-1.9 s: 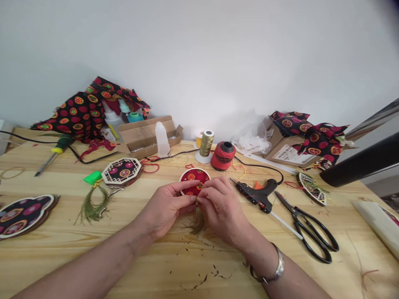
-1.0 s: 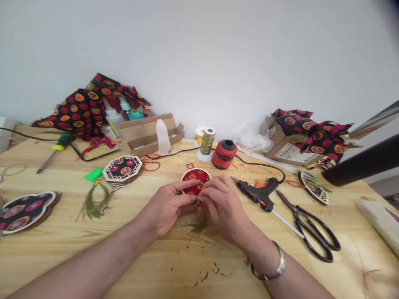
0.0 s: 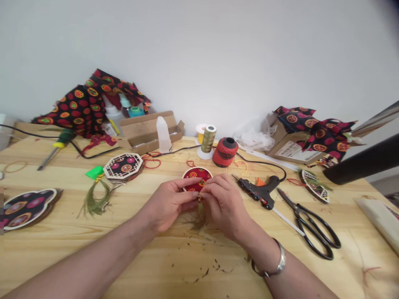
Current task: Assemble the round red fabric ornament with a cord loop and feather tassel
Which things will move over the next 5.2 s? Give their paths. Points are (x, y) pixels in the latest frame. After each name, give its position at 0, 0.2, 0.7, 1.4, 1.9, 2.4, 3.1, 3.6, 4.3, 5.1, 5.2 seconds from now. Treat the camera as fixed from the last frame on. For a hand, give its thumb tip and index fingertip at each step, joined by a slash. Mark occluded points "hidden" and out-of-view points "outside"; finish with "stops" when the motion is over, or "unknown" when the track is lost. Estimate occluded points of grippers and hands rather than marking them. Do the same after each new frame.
black hot glue gun: (259, 191) (259, 191) (259, 191) (259, 191) (259, 191) (259, 191) (259, 191) (257, 192) (267, 188) (241, 197) (241, 198)
left hand: (202, 193)/(203, 181) (202, 194)/(203, 181) (202, 193)/(203, 181) (205, 198)/(205, 180) (205, 201)/(205, 181) (205, 201)/(204, 181) (204, 197)/(204, 179) (205, 198)/(203, 180) (205, 197)/(204, 178) (201, 190)/(199, 173) (201, 189)/(200, 173)
right hand: (207, 190)/(200, 199) (207, 190)/(200, 200) (206, 191)/(200, 200) (206, 190)/(202, 200) (206, 193)/(203, 202) (205, 194)/(201, 201) (243, 166)/(234, 164) (277, 193)/(254, 182) (269, 198)/(257, 179) (229, 209)/(231, 209) (227, 209)/(230, 209)

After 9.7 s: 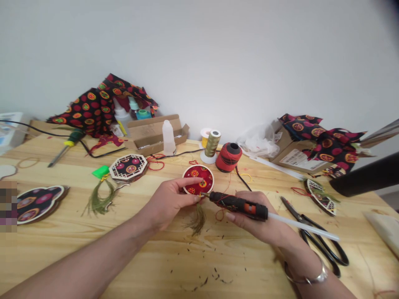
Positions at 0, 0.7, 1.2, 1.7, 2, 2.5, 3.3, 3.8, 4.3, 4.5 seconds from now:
black hot glue gun: (239, 206) (238, 207) (241, 200) (239, 201) (239, 202) (244, 204) (264, 193) stops
right hand: (226, 215)/(234, 219) (225, 217)/(234, 221) (228, 211)/(227, 216) (226, 211)/(223, 210) (226, 214)/(222, 211) (231, 218)/(226, 215) (270, 191)/(262, 191) (282, 195)/(264, 183) (212, 187)/(205, 187) (217, 191)/(205, 184)

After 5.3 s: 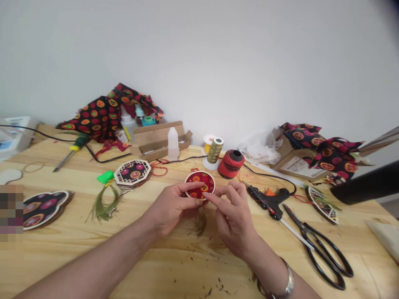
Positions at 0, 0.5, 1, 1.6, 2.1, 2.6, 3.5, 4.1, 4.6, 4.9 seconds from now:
round red fabric ornament with green tassel: (200, 187) (200, 187) (201, 188) (202, 188) (206, 192) stops
left hand: (206, 200)/(207, 185) (208, 201)/(208, 186) (208, 202)/(208, 186) (208, 203)/(208, 187) (210, 210)/(211, 192) (208, 212)/(211, 193) (211, 212)/(212, 192) stops
right hand: (219, 204)/(202, 196) (217, 204)/(202, 196) (217, 205)/(202, 198) (214, 201)/(204, 197) (210, 201)/(205, 204) (209, 203)/(205, 208) (209, 202)/(208, 212) (209, 204)/(210, 210) stops

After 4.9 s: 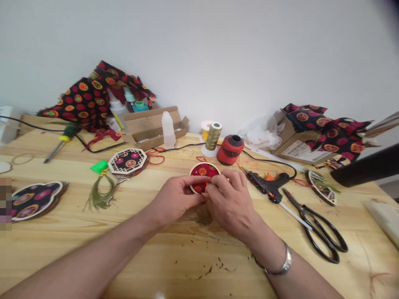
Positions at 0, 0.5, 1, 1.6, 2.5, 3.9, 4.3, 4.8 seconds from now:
right hand: (209, 192)/(208, 195) (206, 192)/(208, 196) (208, 190)/(204, 194) (208, 189)/(210, 195) (208, 190)/(207, 195) (214, 185)/(205, 189) (210, 187)/(203, 189) (209, 186)/(206, 195)

